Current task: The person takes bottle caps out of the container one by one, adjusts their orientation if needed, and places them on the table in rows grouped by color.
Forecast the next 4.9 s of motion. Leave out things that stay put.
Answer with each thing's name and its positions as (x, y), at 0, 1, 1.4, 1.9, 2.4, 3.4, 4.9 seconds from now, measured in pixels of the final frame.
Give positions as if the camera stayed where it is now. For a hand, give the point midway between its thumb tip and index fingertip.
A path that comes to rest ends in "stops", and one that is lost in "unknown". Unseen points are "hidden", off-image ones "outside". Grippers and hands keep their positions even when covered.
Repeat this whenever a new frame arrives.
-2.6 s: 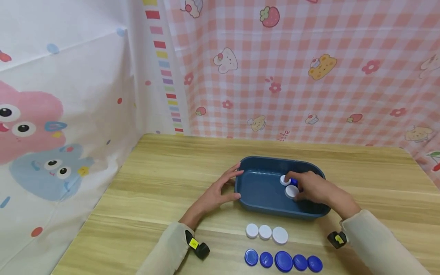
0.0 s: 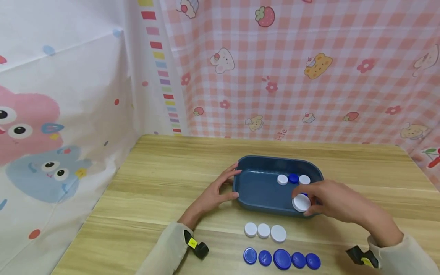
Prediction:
large white bottle cap: (301, 202) (303, 229) (300, 235) (297, 237) stops
right hand: (293, 204) (295, 230) (291, 235) (289, 236) (288, 234) (290, 228) (276, 179)

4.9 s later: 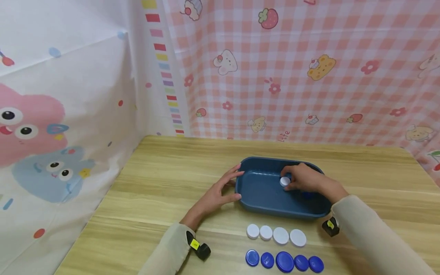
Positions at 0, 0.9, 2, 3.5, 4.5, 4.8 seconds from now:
small white bottle cap: (285, 182) (283, 184) (304, 196) (319, 235) (313, 238) (312, 238)
right hand: (279, 180) (276, 182) (296, 195) (309, 235) (302, 237) (302, 236)

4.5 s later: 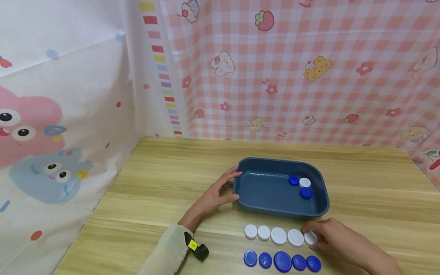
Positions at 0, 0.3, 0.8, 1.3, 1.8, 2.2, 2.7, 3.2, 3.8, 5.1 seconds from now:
right hand: (300, 236) (299, 236) (301, 235) (294, 191) (289, 177) (286, 179) (286, 182) (288, 183) (281, 184) (281, 186)

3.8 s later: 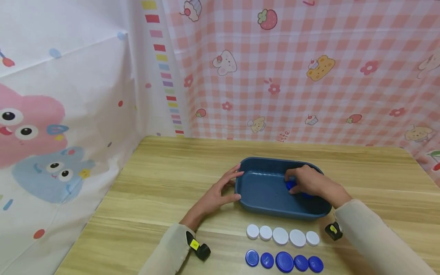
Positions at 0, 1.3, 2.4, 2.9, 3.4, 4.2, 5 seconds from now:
blue bottle cap: (291, 185) (290, 186) (329, 250) (334, 265) (332, 268) stops
right hand: (283, 184) (283, 186) (317, 249) (320, 263) (320, 263) (320, 262) (309, 193)

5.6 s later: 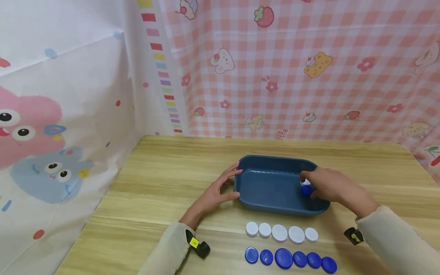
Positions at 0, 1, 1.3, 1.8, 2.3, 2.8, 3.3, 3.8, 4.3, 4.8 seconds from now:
blue bottle cap: (307, 191) (293, 195) (290, 195) (289, 195) (296, 190) (328, 219) (341, 250) (347, 265) (345, 264) (343, 264)
right hand: (300, 188) (286, 191) (283, 193) (283, 196) (289, 192) (317, 218) (328, 249) (333, 263) stops

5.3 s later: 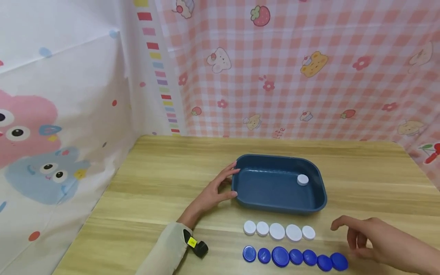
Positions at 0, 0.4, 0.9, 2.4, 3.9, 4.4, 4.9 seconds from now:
white bottle cap: (302, 180) (302, 180) (302, 180) (294, 183) (329, 216) (327, 233) (326, 233)
right hand: (334, 238) (310, 200) (296, 181) (286, 184) (319, 216) (317, 233) (314, 232)

